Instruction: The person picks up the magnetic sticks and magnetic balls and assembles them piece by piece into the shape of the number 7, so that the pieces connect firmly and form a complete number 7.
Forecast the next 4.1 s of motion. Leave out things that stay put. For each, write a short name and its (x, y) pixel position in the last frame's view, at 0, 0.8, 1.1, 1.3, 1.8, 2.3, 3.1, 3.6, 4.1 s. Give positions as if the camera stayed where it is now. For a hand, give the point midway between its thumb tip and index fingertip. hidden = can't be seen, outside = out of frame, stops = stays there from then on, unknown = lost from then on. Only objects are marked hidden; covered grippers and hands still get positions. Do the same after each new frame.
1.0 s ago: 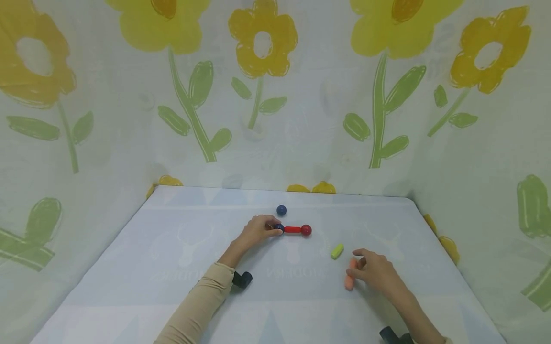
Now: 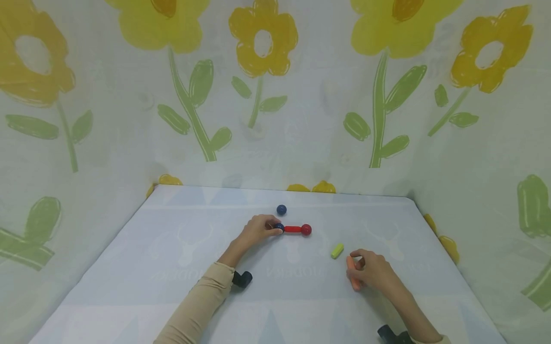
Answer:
peach magnetic stick: (353, 273) (354, 273) (354, 273) (354, 273) (352, 270) (349, 265) (333, 261) (326, 258) (321, 258)
right hand: (349, 266) (350, 266) (351, 266) (351, 266) (348, 262) (345, 257) (329, 251) (323, 251) (319, 251)

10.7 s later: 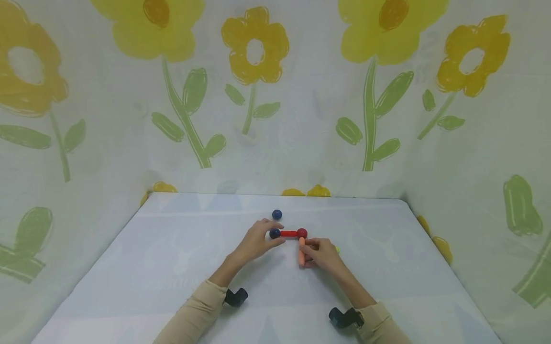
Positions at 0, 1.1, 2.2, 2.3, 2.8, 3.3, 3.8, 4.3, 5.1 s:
yellow-green magnetic stick: (337, 249) (337, 249) (337, 249) (337, 249) (337, 249) (337, 249) (328, 256) (326, 255) (324, 254)
left hand: (282, 236) (298, 249) (303, 251) stops
right hand: (300, 246) (302, 246) (304, 246) (304, 246) (323, 235) (332, 241) (332, 248) (328, 250) (327, 252)

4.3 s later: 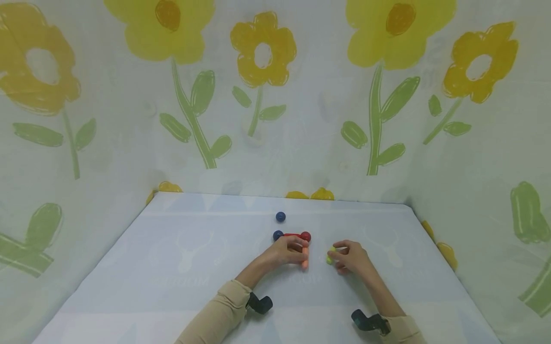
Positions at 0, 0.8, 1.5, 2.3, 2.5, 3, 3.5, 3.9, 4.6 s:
yellow-green magnetic stick: (331, 256) (329, 255) (330, 256) (330, 255) (331, 255) (329, 255) (327, 257) (324, 259) (321, 262)
right hand: (331, 252) (330, 254) (331, 255) (331, 254) (332, 254) (330, 255) (327, 255) (326, 257) (321, 261)

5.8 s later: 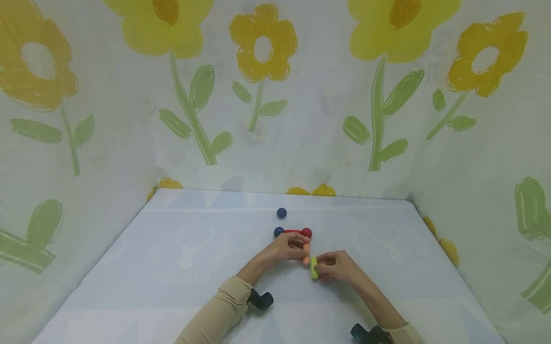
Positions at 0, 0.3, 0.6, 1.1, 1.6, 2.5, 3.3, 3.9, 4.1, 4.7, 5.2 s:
yellow-green magnetic stick: (314, 268) (312, 270) (311, 273) (309, 275) (307, 275) stops
right hand: (313, 267) (312, 269) (311, 273) (307, 275) (306, 274) (305, 273) (304, 272) (304, 269) (308, 267) (319, 246) (313, 231)

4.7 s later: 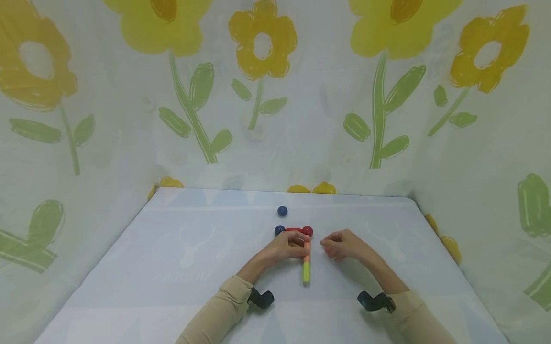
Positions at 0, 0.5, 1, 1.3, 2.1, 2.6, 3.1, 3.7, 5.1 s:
blue magnetic ball: (282, 211) (282, 211) (282, 211) (282, 211) (282, 211) (284, 211) (287, 214) (289, 213) (302, 213)
right hand: (321, 244) (314, 229) (307, 221) (302, 217) (286, 210) (284, 213) (286, 216) (286, 215) (299, 216)

